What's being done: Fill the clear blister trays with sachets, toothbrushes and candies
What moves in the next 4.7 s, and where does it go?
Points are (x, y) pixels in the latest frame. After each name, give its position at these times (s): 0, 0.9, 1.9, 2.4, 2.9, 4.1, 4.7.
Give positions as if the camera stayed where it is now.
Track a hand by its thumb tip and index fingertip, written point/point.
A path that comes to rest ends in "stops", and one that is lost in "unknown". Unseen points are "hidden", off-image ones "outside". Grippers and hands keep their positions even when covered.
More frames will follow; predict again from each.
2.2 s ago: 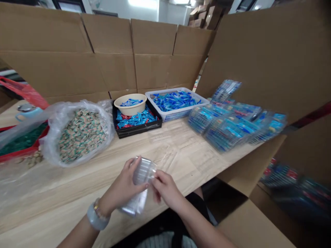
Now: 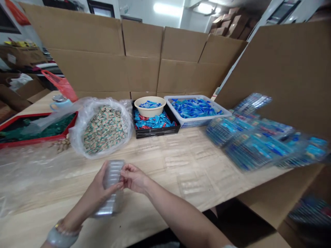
stack of clear blister trays: hidden (109, 198) (88, 221) (79, 207) outside hidden hidden
clear blister tray: hidden hidden hidden hidden hidden (96, 188) (122, 194)
right hand: (122, 172)/(125, 172) (118, 187)/(124, 187) unknown

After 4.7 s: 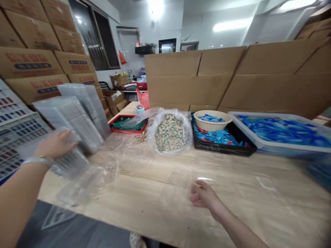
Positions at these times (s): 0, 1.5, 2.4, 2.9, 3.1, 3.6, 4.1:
blue sachet: hidden hidden hidden hidden hidden (227, 142) (205, 152)
red sachet: hidden hidden hidden hidden hidden (205, 123) (191, 121)
left hand: (78, 141)/(71, 131) (272, 206)/(285, 201) (216, 139)/(208, 132) (215, 140)/(211, 135) (220, 140)/(214, 135) (202, 121)/(204, 122) (192, 118)/(192, 120)

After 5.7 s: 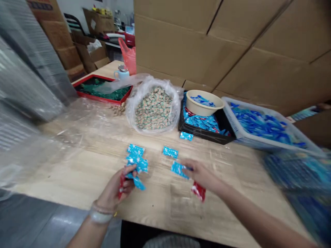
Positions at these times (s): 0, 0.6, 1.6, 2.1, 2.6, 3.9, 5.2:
blue sachet: hidden (226, 184) (227, 199) (227, 199) (235, 197) (226, 198) (226, 198)
blue sachet: (138, 164) (207, 190) (205, 170) (204, 163) stops
blue sachet: (138, 183) (207, 213) (212, 172) (215, 146) stops
red sachet: (174, 173) (224, 220) (225, 189) (225, 158) (255, 154) (244, 151) (244, 151)
red sachet: (122, 185) (203, 210) (214, 172) (205, 153) (265, 162) (257, 177) (248, 173)
left hand: (134, 164)/(134, 171) (233, 195)/(222, 202) (241, 159)/(230, 154) (222, 141)/(217, 141) (243, 203)/(247, 201) (240, 241)/(248, 217) (206, 116)/(201, 111)

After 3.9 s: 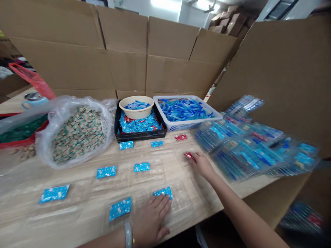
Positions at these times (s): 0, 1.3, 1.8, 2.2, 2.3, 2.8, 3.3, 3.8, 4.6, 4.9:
blue sachet: hidden (151, 121) (206, 176) (205, 179) stops
left hand: (167, 235)/(173, 204) (133, 124)/(130, 120) (138, 127)/(134, 120) (86, 214)/(89, 191) (72, 228)/(72, 204) (69, 214)/(69, 200) (132, 154)/(135, 147) (151, 137)/(154, 136) (176, 123)/(176, 116) (178, 125)/(178, 123)
right hand: (192, 159)/(188, 154) (153, 124)/(152, 120) (213, 175)/(212, 168) unknown

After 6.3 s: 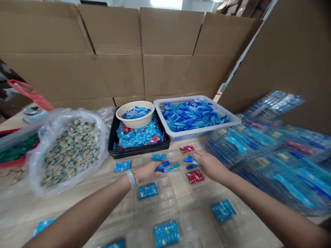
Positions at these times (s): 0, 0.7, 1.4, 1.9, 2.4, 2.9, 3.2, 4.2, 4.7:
blue pen-shaped toothbrush: (190, 160) (197, 165) stops
blue pen-shaped toothbrush: (170, 167) hidden hidden (163, 170) stops
blue pen-shaped toothbrush: hidden hidden (123, 163) outside outside stops
blue pen-shaped toothbrush: hidden (156, 169) (154, 180) (103, 230) (109, 226) stops
blue pen-shaped toothbrush: (192, 167) (154, 175) (148, 190) outside outside outside stops
blue pen-shaped toothbrush: (162, 165) (125, 169) (122, 161) outside outside outside outside stops
left hand: (166, 175)/(167, 170) (114, 182)/(117, 182) (111, 176)/(112, 179) outside outside outside outside (125, 232)/(126, 202) unknown
right hand: (197, 164)/(186, 159) (167, 168)/(161, 168) (155, 186)/(154, 181) (103, 239)/(107, 232) outside outside/(208, 245) outside/(198, 235) (181, 128)/(179, 122) (184, 121)/(185, 122)

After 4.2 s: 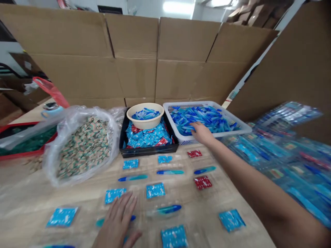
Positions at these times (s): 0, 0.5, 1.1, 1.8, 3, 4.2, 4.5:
blue pen-shaped toothbrush: hidden hidden (224, 191) (219, 199) stops
blue pen-shaped toothbrush: hidden hidden hidden (283, 204) outside outside hidden
right hand: (191, 132)/(189, 126) (193, 125)/(193, 126) (235, 187)/(233, 189) (276, 211)/(267, 208) outside/(257, 237) (131, 242)/(131, 216) (113, 241)/(113, 220)

